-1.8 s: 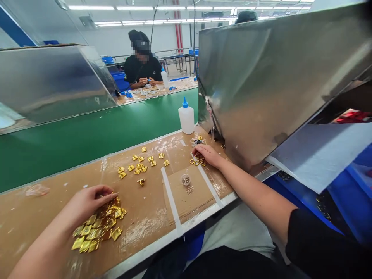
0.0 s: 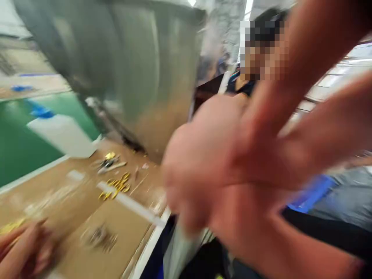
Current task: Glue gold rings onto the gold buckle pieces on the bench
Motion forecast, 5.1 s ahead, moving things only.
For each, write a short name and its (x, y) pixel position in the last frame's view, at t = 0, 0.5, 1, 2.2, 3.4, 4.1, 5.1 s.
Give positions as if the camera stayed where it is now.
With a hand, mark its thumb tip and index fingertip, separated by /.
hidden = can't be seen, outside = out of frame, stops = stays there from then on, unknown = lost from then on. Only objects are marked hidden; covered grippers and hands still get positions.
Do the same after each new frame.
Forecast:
square gold buckle piece: hidden (29, 229) (43, 229) (59, 226) (67, 226) (70, 224) (55, 225)
thin wooden glue stick: hidden (65, 244) (65, 244) (78, 237) (75, 227) (70, 214) (92, 233)

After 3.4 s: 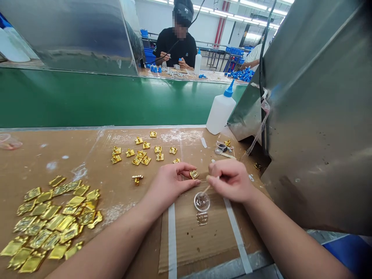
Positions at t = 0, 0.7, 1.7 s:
thin wooden glue stick: (207, 188) (201, 171) (201, 197)
left hand: (201, 182)/(198, 172) (202, 183)/(199, 172) (197, 174)/(196, 165)
right hand: (205, 178)/(220, 185) (205, 162)/(216, 172) (208, 172)/(215, 173)

